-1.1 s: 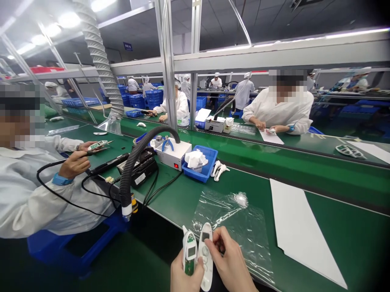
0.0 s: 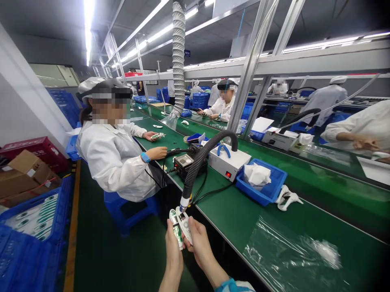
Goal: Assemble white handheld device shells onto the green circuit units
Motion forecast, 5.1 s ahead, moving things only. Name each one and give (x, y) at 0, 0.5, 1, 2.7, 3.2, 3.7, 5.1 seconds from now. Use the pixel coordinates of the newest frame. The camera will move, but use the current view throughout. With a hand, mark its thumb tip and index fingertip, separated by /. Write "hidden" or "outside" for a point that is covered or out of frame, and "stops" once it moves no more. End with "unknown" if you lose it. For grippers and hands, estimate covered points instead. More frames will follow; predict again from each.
green circuit unit in white housing: (177, 229) (182, 230) (216, 257) hidden hidden hidden hidden
white front shell with buttons: (185, 225) (194, 230) (249, 265) hidden hidden hidden hidden
left hand: (171, 219)/(182, 224) (174, 220)/(185, 227) (194, 245)/(201, 247) unknown
right hand: (189, 215)/(182, 225) (196, 218)/(188, 233) (228, 254)/(213, 256) outside outside outside outside

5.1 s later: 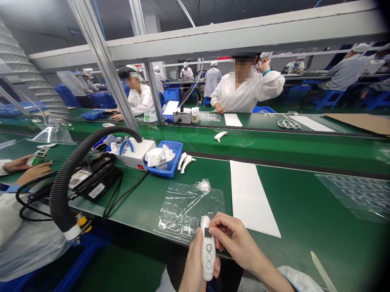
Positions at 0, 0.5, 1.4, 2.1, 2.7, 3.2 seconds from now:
green circuit unit in white housing: (207, 247) (208, 247) (212, 232) (172, 137) stops
white front shell with buttons: (208, 251) (210, 251) (214, 232) (172, 136) stops
right hand: (209, 227)/(211, 236) (208, 229)/(214, 236) (207, 204)/(205, 210) (225, 157)/(224, 156) (206, 183)/(204, 178) (206, 184)/(205, 181)

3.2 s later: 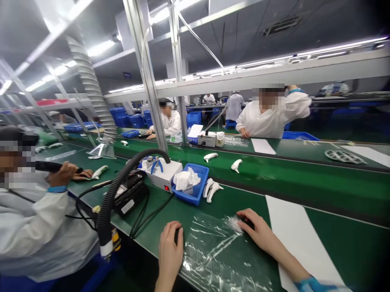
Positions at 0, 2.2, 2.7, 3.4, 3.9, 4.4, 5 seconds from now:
green circuit unit in white housing: hidden outside outside (271, 277) outside outside outside
right hand: (239, 220)/(236, 216) outside outside (288, 288)/outside (226, 285)/(227, 285) outside (232, 219)/(232, 225)

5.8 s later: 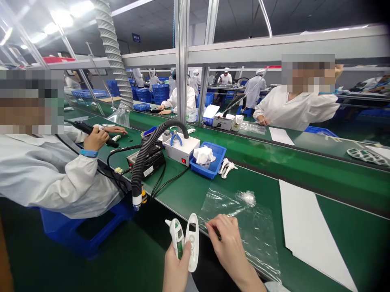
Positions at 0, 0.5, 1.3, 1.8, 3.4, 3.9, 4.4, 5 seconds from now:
green circuit unit in white housing: (177, 238) (191, 241) (164, 237) (129, 229) (199, 250) (189, 254) (194, 259) (222, 265)
white front shell with buttons: (193, 242) (206, 246) (181, 235) (143, 222) (218, 261) (217, 274) (216, 289) (223, 269)
left hand: (191, 239)/(189, 243) (203, 242)/(201, 245) (173, 236)/(173, 234) (124, 222)/(138, 226) (203, 243)/(202, 237) (189, 241)/(189, 235) (197, 247)/(196, 241) (227, 266)/(220, 256)
right hand: (209, 223)/(210, 232) (212, 226)/(214, 234) (175, 229)/(175, 235) (145, 208)/(139, 225) (225, 266)/(209, 252) unknown

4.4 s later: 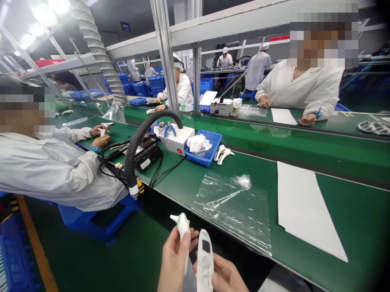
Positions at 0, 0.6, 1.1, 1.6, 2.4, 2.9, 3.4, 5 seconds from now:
green circuit unit in white housing: (183, 238) (211, 242) hidden hidden (285, 214) (277, 221) (275, 226) (276, 128)
white front shell with buttons: (205, 262) (217, 246) hidden hidden (291, 220) (280, 225) (278, 230) (274, 127)
clear plastic sheet of lenses: (233, 210) (233, 210) (233, 210) (233, 210) (233, 210) (233, 210) (233, 210) (236, 176)
left hand: (188, 228)/(189, 224) (216, 243)/(213, 235) unknown
right hand: (213, 276)/(195, 257) (214, 268)/(205, 244) unknown

